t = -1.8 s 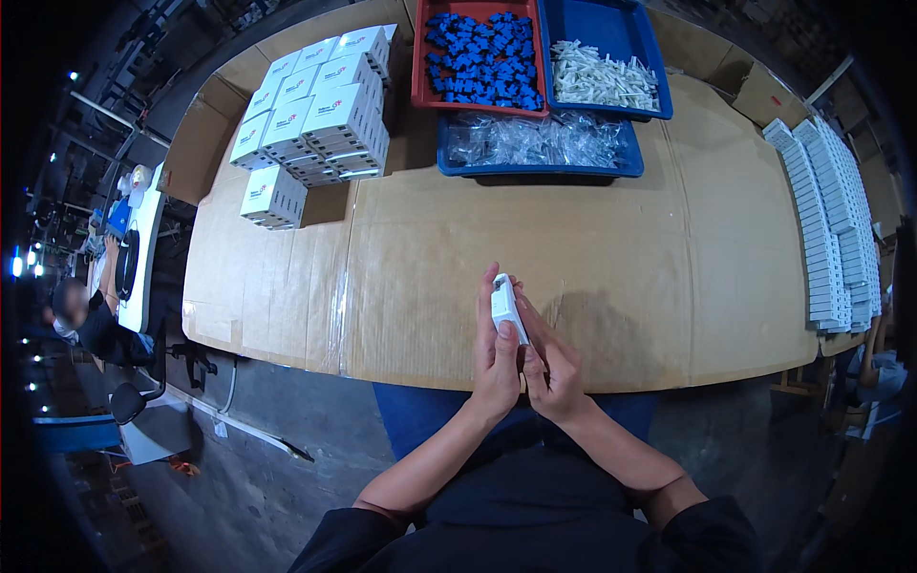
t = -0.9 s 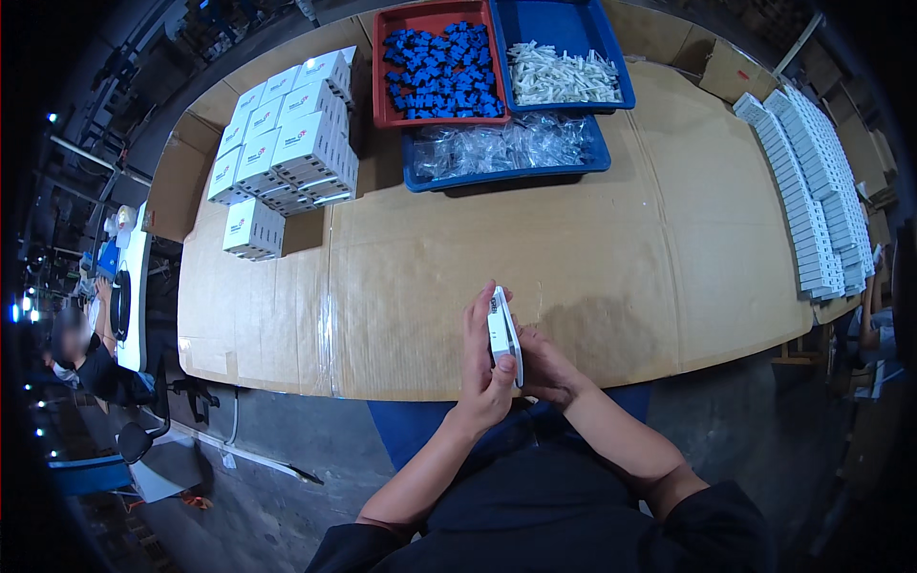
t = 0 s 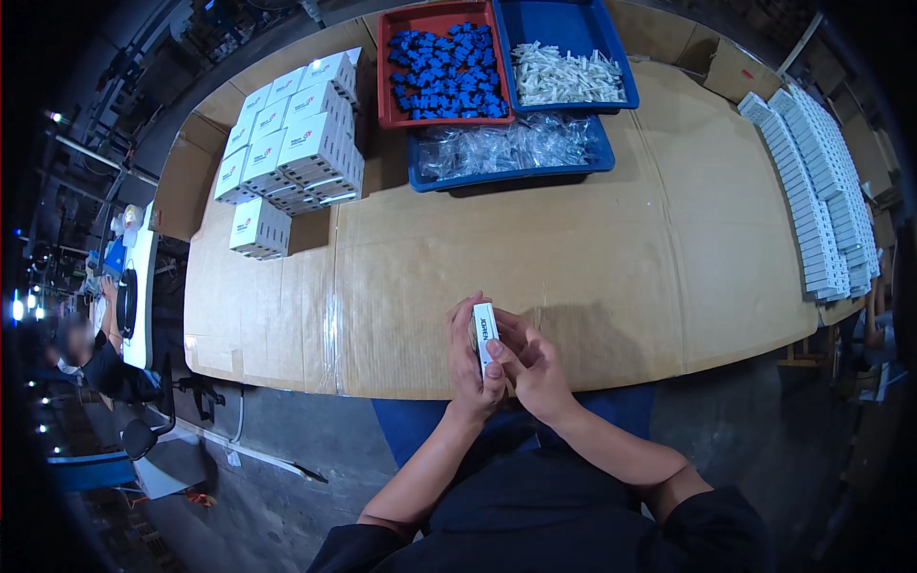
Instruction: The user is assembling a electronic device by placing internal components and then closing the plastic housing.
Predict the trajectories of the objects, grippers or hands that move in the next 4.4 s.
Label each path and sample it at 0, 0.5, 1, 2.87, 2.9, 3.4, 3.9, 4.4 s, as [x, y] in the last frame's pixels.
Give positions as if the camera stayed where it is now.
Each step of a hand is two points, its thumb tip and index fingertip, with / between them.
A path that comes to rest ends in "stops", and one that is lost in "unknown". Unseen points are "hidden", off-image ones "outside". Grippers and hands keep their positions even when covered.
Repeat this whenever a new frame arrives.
white plastic housing base: [484, 337] [478, 344] [460, 320] [477, 316] [477, 316] [458, 322] [488, 320] [477, 314]
white square housing cover: [494, 329] [491, 332] [478, 316] [487, 310] [487, 310] [469, 313] [498, 311] [488, 315]
left hand: [498, 361]/[474, 297] [474, 363]/[472, 310] [441, 325]/[459, 285] [486, 317]/[498, 307] [485, 317]/[499, 310] [462, 325]/[462, 303] [500, 344]/[466, 279] [476, 326]/[467, 281]
right hand: [488, 344]/[486, 312] [497, 346]/[483, 326] [498, 374]/[496, 309] [510, 341]/[503, 311] [510, 340]/[503, 311] [499, 344]/[488, 310] [505, 331]/[501, 301] [496, 349]/[494, 308]

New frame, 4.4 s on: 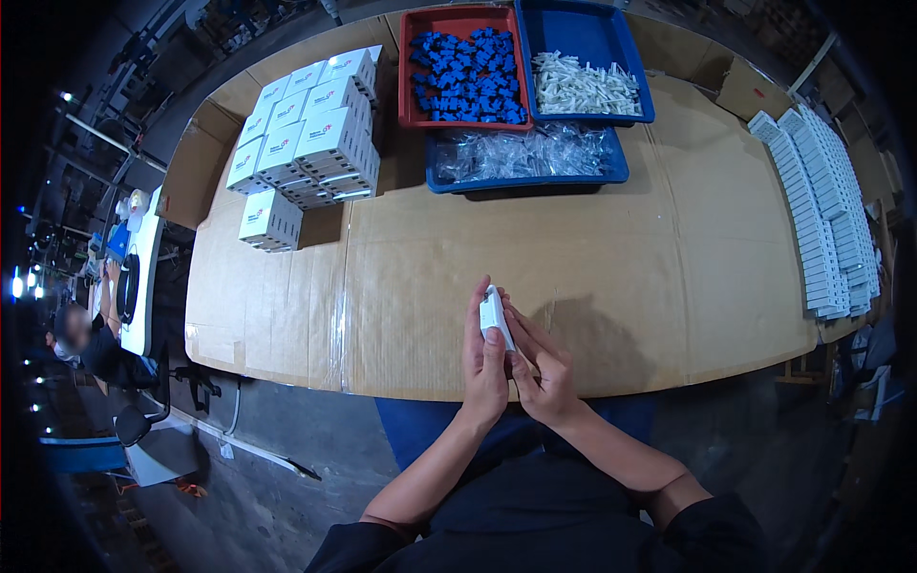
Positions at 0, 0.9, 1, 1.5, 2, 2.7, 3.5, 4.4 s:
white plastic housing base: [493, 317] [476, 311] [472, 312] [477, 300] [485, 315] [487, 298] stops
white square housing cover: [503, 318] [552, 283] [553, 289] [535, 297] [554, 304] [560, 291] stops
small clear plastic bag: hidden hidden hidden hidden hidden hidden [541, 290] [525, 312]
left hand: [491, 328]/[482, 284] [460, 309]/[460, 284] [457, 310]/[452, 285] [490, 358]/[487, 321] [502, 375]/[498, 337] [508, 362]/[487, 312] [527, 290]/[539, 286] [508, 306]/[516, 304]
right hand: [508, 353]/[508, 312] [572, 289]/[578, 263] [576, 302]/[585, 276] [547, 333]/[543, 308] [557, 348]/[561, 316] [607, 159]/[606, 148] [572, 301]/[566, 295] [551, 303]/[534, 310]

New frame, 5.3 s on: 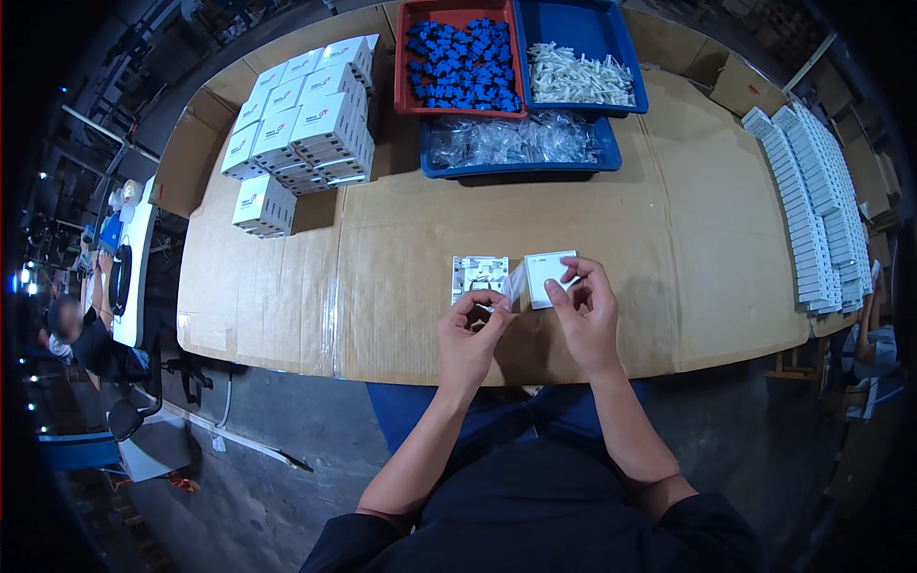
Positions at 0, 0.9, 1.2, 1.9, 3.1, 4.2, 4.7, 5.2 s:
small clear plastic bag: [514, 286] [516, 295] [511, 299] [504, 302] [518, 329] [504, 335] [505, 333] [504, 323]
small metal screw: hidden hidden hidden hidden hidden hidden [621, 28] [519, 290]
left hand: [505, 303]/[503, 301] [506, 310]/[502, 306] [507, 308]/[510, 309] [517, 308]/[486, 260] [527, 337]/[530, 319] [491, 309]/[527, 331] [481, 307]/[527, 327] [483, 294]/[525, 307]
right hand: [553, 281]/[555, 274] [523, 297]/[521, 290] [529, 297]/[528, 282] [533, 304]/[523, 297] [547, 336]/[519, 334] [592, 62]/[590, 62] [634, 30]/[624, 25] [527, 282]/[527, 277]

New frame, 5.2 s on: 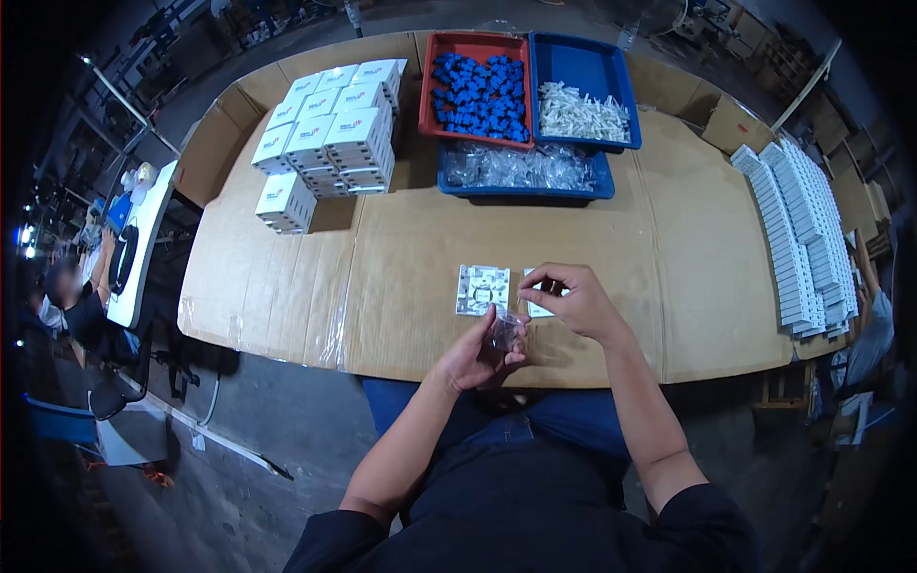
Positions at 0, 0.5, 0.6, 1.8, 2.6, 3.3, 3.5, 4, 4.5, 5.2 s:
small metal screw: [520, 298] [501, 311] hidden hidden hidden hidden hidden hidden hidden hidden
white plastic wall anchor: hidden hidden hidden hidden [636, 96] [518, 315] [510, 324] hidden hidden hidden
left hand: [486, 304]/[523, 319] [490, 311]/[516, 321] [491, 316]/[514, 323] [495, 317]/[531, 329] [489, 317]/[527, 328] [496, 312]/[528, 324] [500, 314]/[527, 323] [502, 318]/[526, 331] stops
right hand: [528, 291]/[528, 287] [510, 316]/[506, 318] [500, 323]/[494, 324] [586, 103]/[592, 103] [649, 98]/[635, 100] [528, 317]/[525, 310] [523, 325]/[516, 320] [515, 336]/[508, 337] [516, 331]/[507, 329] [608, 109]/[608, 106]

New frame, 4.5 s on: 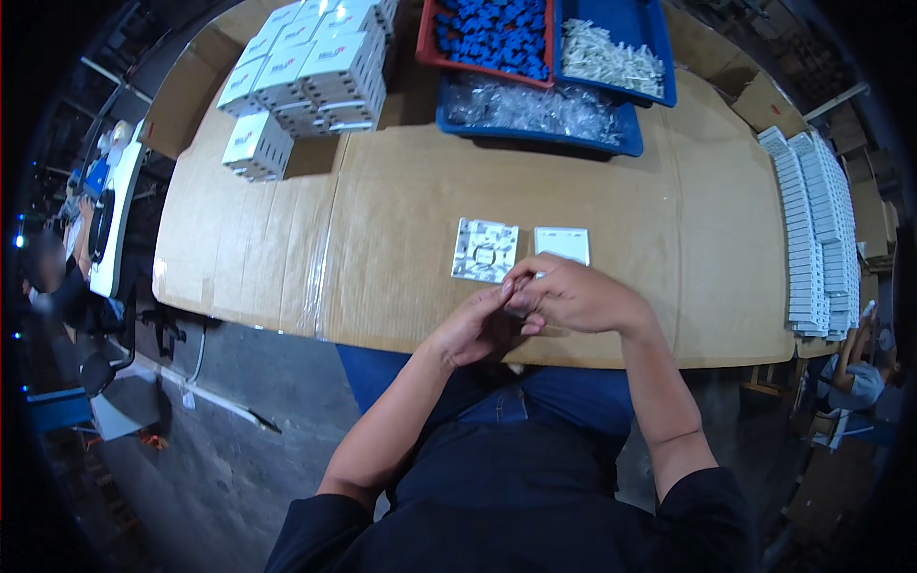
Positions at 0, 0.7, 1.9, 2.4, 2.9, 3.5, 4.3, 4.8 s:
small metal screw: hidden hidden [643, 65] [530, 281] hidden hidden hidden hidden
right hand: [519, 302]/[508, 297] [636, 57]/[636, 55] [649, 69]/[642, 67] [544, 280]/[540, 271] [518, 299]/[508, 298] [525, 313]/[518, 307] [623, 111]/[619, 110] [635, 57]/[637, 52]

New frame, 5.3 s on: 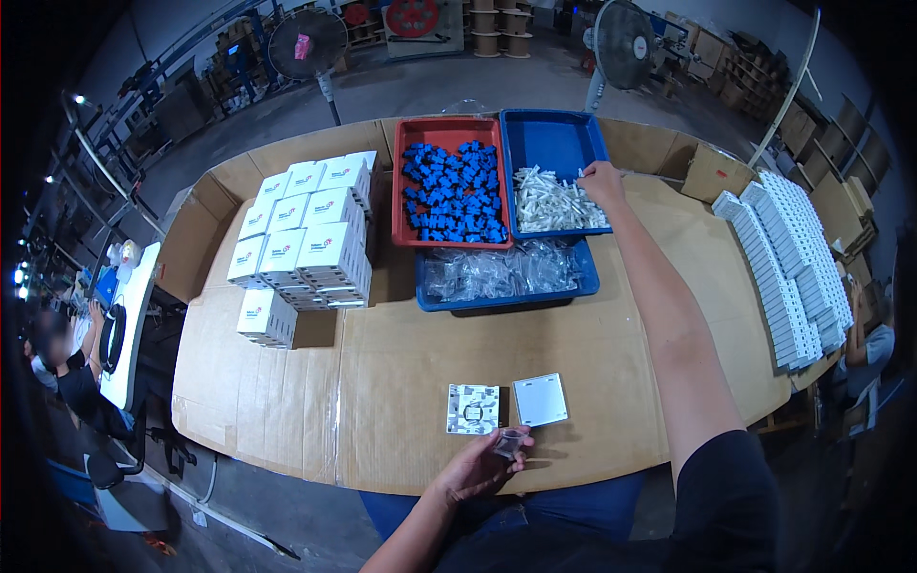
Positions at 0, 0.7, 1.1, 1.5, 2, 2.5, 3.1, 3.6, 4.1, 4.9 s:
small clear plastic bag: [507, 444] [504, 445] [508, 438] [508, 444] [509, 447] [507, 449] [507, 443] [524, 458] [510, 406] [524, 427]
white plastic wall anchor: [582, 173] [577, 285] [526, 411] [508, 438] hidden hidden hidden hidden hidden hidden
thin translucent splice sleeve: hidden hidden hidden hidden hidden hidden hidden [592, 203] [577, 337] [525, 415]
left hand: [493, 428]/[525, 430] [487, 428]/[521, 431] [489, 424]/[523, 427] [494, 429]/[526, 431] [499, 432]/[524, 437] [495, 436]/[521, 442] [488, 427]/[523, 429] [526, 456]/[541, 445] [490, 386]/[528, 381] [510, 410]/[535, 403]
right hand: [581, 181]/[587, 173] [590, 293]/[579, 281] [533, 410]/[532, 402] [523, 432]/[516, 427] [511, 448]/[505, 449] [511, 440]/[505, 443] [561, 217]/[566, 207] [593, 210]/[594, 205] [599, 332]/[595, 326] [537, 420]/[531, 411]

